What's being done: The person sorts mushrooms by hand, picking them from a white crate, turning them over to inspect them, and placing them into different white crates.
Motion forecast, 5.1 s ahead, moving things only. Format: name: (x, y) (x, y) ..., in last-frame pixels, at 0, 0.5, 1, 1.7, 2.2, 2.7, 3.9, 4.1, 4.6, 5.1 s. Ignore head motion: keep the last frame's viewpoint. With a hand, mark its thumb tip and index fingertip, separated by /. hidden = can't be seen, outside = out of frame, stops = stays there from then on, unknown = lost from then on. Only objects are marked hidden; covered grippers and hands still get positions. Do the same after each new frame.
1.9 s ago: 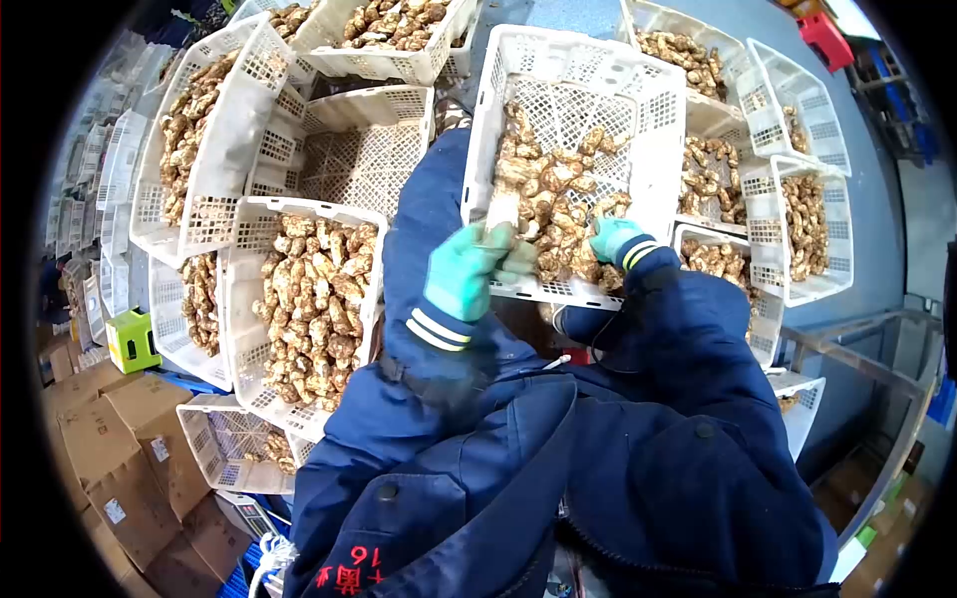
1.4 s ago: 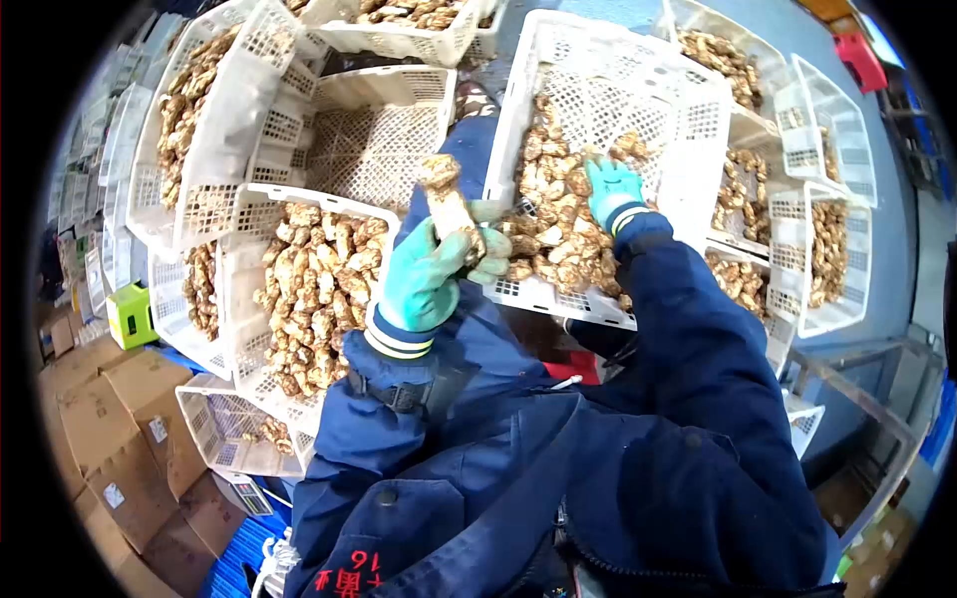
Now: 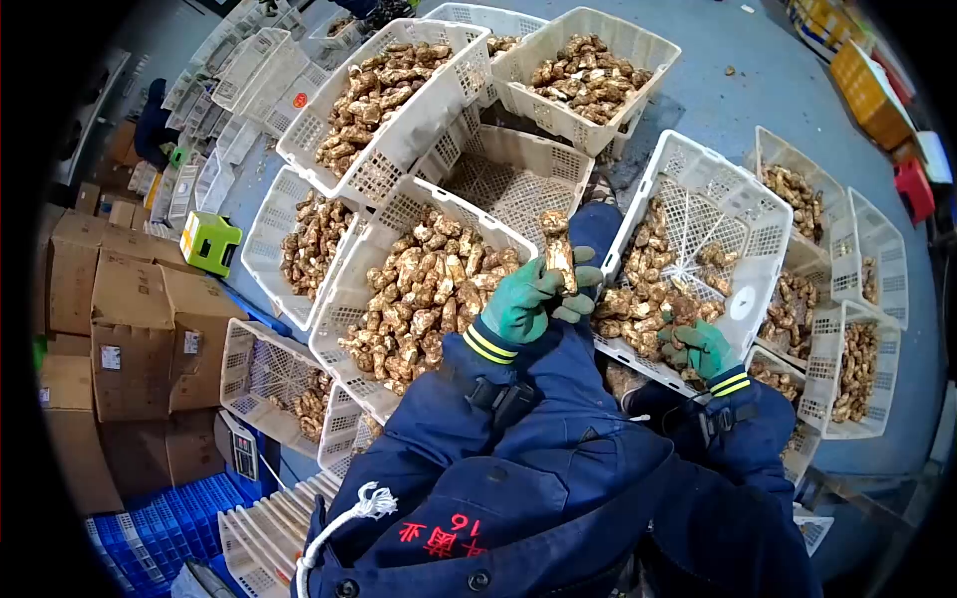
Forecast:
mushroom with long pale stem and small cap: (559, 251) (552, 243) (559, 242) (552, 251) (536, 247) (551, 239) (529, 240) (479, 254) (461, 242) (448, 234)
mushroom with broad brown cap: (680, 320) (674, 337) (672, 336) (669, 337) (671, 334) (669, 335) (669, 336) (671, 336) (686, 312) (684, 320)
left hand: (553, 268)/(585, 253) (558, 280)/(567, 243) (571, 279)/(566, 254) (562, 282)/(561, 259) (538, 272)/(546, 252) (555, 278)/(564, 244) (530, 266)/(534, 248) (462, 274)/(474, 265) (580, 292)/(593, 279) (458, 262)/(451, 238)
right hand: (685, 330)/(674, 335) (678, 354)/(669, 351) (673, 373)/(667, 360) (668, 362)/(669, 351) (674, 364)/(668, 349) (674, 368)/(667, 349) (673, 364)/(668, 350) (671, 367)/(665, 353) (691, 321)/(685, 326) (690, 327)/(673, 337)

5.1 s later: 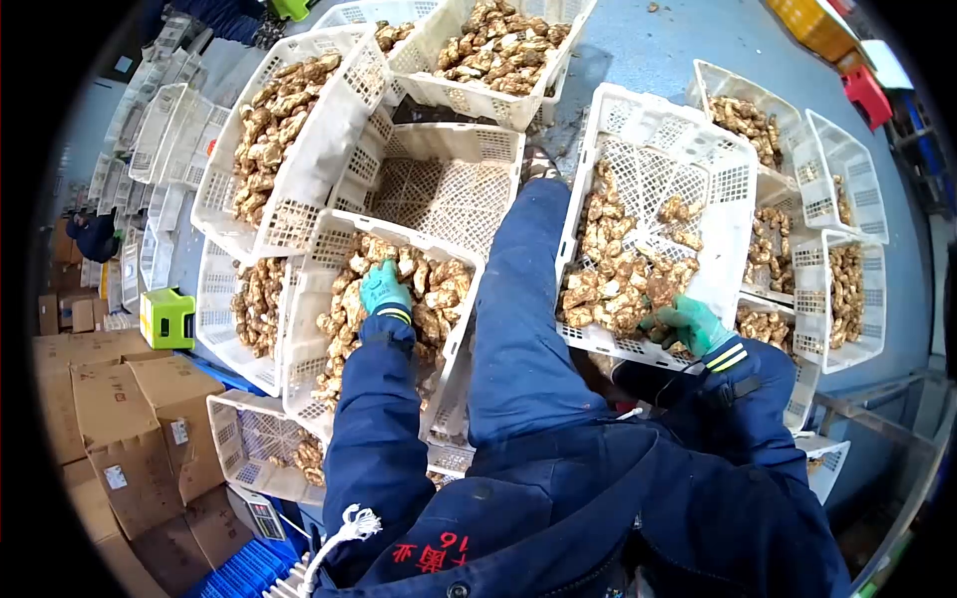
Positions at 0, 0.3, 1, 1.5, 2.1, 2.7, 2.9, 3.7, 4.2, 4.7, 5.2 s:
white plastic crate of mushrooms: (656, 227) (656, 227) (656, 227) (656, 227) (656, 227) (656, 227) (656, 227) (656, 227) (656, 227) (653, 196) (654, 155)
mushroom with long pale stem and small cap: (384, 260) (418, 217) hidden hidden hidden hidden hidden hidden hidden hidden hidden
mushroom with broad brown cap: (659, 302) (660, 298) (670, 299) (659, 276) (599, 291) (496, 21) hidden hidden hidden hidden hidden
left hand: (402, 287)/(389, 264) (409, 209)/(427, 197) (567, 204)/(577, 205) (605, 306)/(613, 278) (595, 294)/(614, 268) (519, 180)/(536, 172) (511, 193)/(524, 189) (433, 165)/(449, 153) (416, 224)/(443, 195) (421, 76)/(407, 56) (483, 53)/(473, 38)
right hand: (668, 310)/(651, 320) (664, 311)/(652, 322) (677, 309)/(673, 312) (659, 314)/(651, 277) (717, 272)/(706, 257) (653, 237)/(651, 221) (642, 218)/(639, 204) (705, 232)/(714, 210) (727, 272)/(732, 276) (739, 196)/(746, 201) (736, 185)/(735, 181)

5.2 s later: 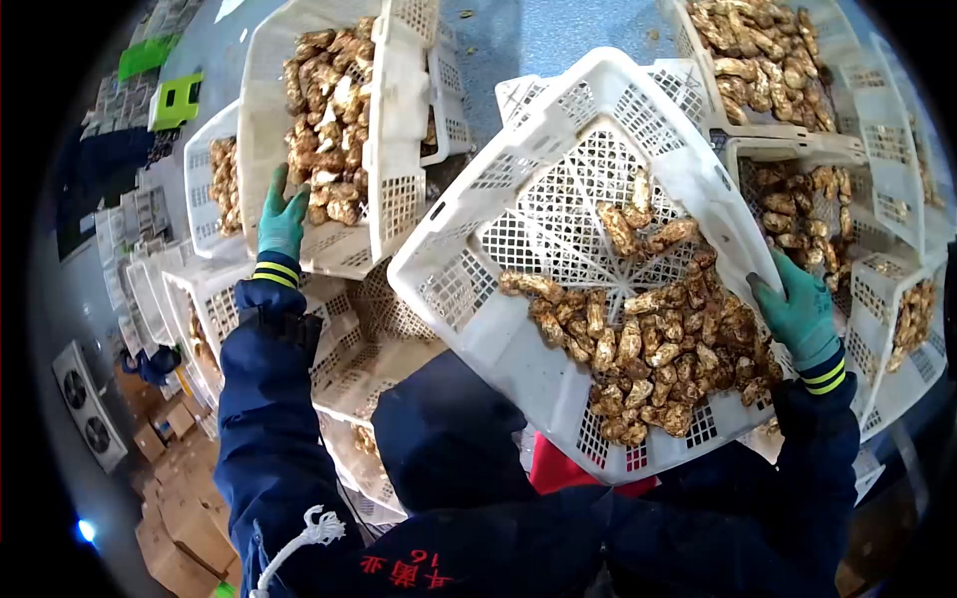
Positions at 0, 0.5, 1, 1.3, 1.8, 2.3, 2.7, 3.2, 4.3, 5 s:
white plastic crate of mushrooms: (598, 269) (588, 259) (636, 308) (628, 282) (633, 310) (625, 366) (653, 381) (615, 396) (620, 407) (620, 407)
mushroom with broad brown cap: hidden (320, 177) (281, 354) (392, 498) hidden hidden hidden hidden hidden hidden
left hand: (303, 192)/(284, 167) (322, 179)/(315, 169) (278, 379)/(269, 352) (383, 511)/(379, 498) (327, 528)/(330, 504) (526, 391)/(507, 369) (541, 447)/(520, 421) (520, 414)/(508, 389) (569, 541)/(570, 533) (555, 538)/(589, 511)
right hand: (758, 282)/(762, 251) (751, 281)/(753, 260) (762, 325)/(758, 319) (743, 317)/(742, 310) (745, 343)/(745, 328) (732, 372)/(738, 358) (768, 357)/(778, 340) (746, 394)/(756, 362) (638, 472)/(657, 453) (631, 466)/(641, 447)

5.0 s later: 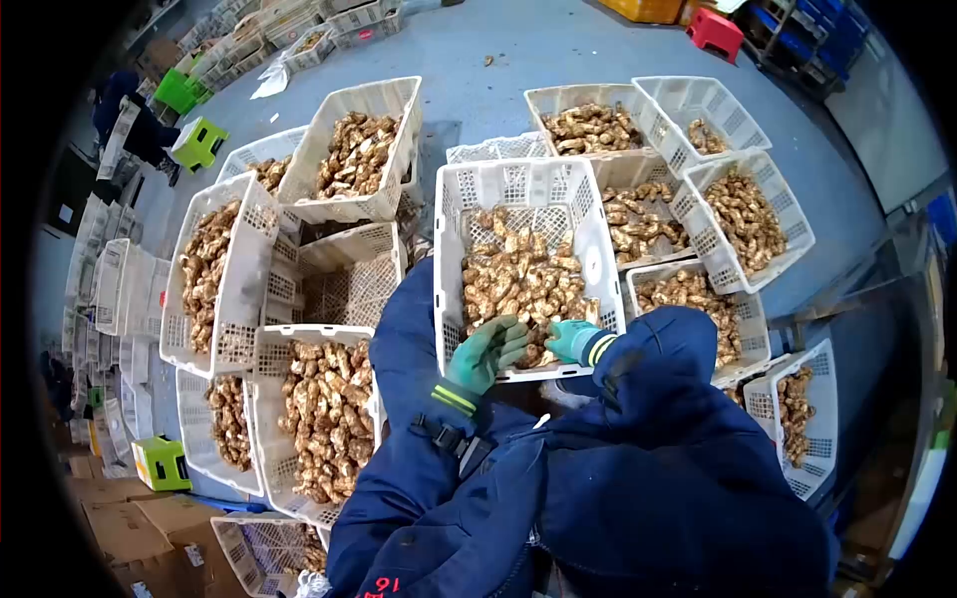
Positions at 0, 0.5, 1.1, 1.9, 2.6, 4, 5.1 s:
mushroom with round mottled cap: hidden hidden hidden hidden hidden (516, 282) (465, 315)
left hand: (486, 326)/(512, 319) (492, 321)/(507, 319) (491, 321)/(507, 322) (496, 321)/(497, 336) (494, 328)/(508, 326) (487, 328)/(493, 323) (446, 310)/(459, 291)
right hand: (546, 345)/(550, 336) (559, 326)/(565, 307) (545, 340)/(543, 320) (546, 348)/(538, 322) (559, 279)/(556, 267) (507, 307)/(500, 277) (483, 326)/(476, 323)

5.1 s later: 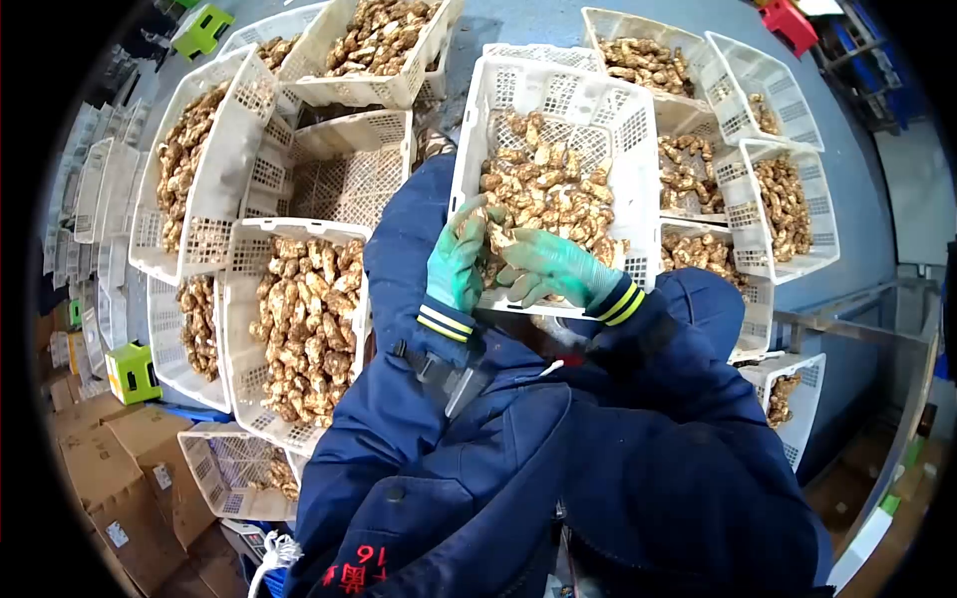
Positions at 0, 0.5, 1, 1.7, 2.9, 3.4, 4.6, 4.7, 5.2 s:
mushroom with round mottled cap: (493, 232) (511, 236) (506, 223) (503, 226) (510, 239) (528, 237) (528, 245) (517, 247) (507, 239)
left hand: (472, 222)/(489, 201) (495, 240)/(514, 221) (516, 253)/(492, 217) (516, 251)/(485, 223) (496, 242)/(520, 243) (514, 245)/(509, 219) (511, 266)/(514, 228) (512, 274)/(526, 247) (509, 245)/(504, 239)
right hand: (516, 251)/(503, 243) (539, 240)/(526, 255) (536, 213)/(535, 190) (546, 242)/(539, 226) (526, 250)/(504, 231) (545, 230)/(546, 226) (546, 243)/(534, 236) (536, 255)/(526, 256) (521, 239)/(528, 295)

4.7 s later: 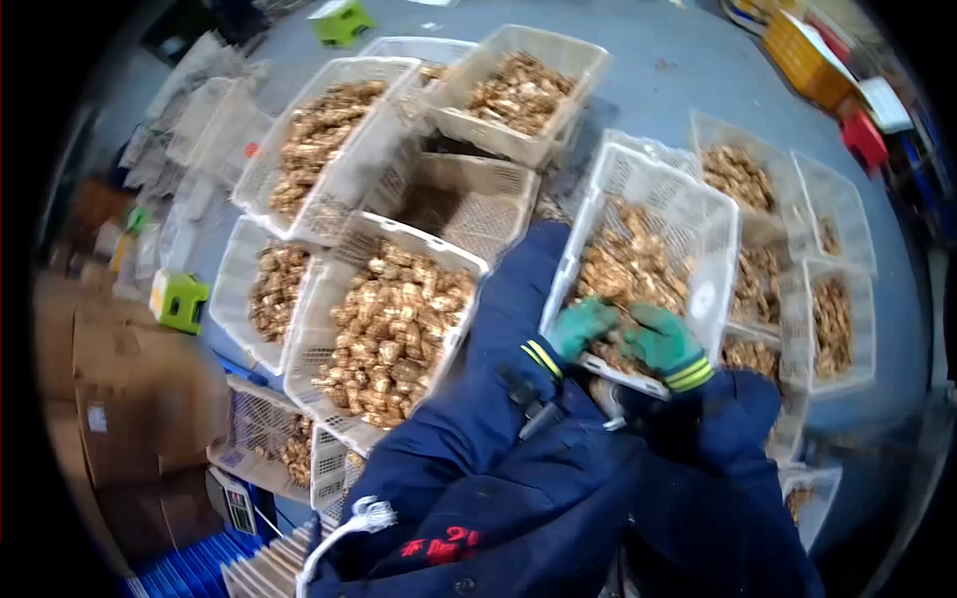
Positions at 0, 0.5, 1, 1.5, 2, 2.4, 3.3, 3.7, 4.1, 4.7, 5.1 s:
mushroom with round mottled cap: (621, 315) (615, 306) (611, 300) (648, 293) (654, 295) (666, 304) (639, 285) (578, 272) hidden hidden hidden
left hand: (608, 336)/(625, 318) (615, 311)/(611, 306) (613, 324)/(602, 288) (596, 300)/(603, 291) (596, 301)/(602, 292) (598, 303)/(604, 294) (634, 333)/(634, 299) (587, 299)/(603, 299) (566, 242)/(578, 243) (625, 304)/(634, 301) (594, 257)/(599, 250)
right hand: (636, 325)/(627, 323) (628, 308)/(619, 356) (609, 303)/(611, 309) (649, 317)/(641, 306) (649, 320)/(651, 276) (686, 290)/(642, 282) (637, 311)/(637, 275) (684, 295)/(670, 289) (676, 272)/(676, 263) (646, 250)/(644, 235) (650, 263)/(653, 254)

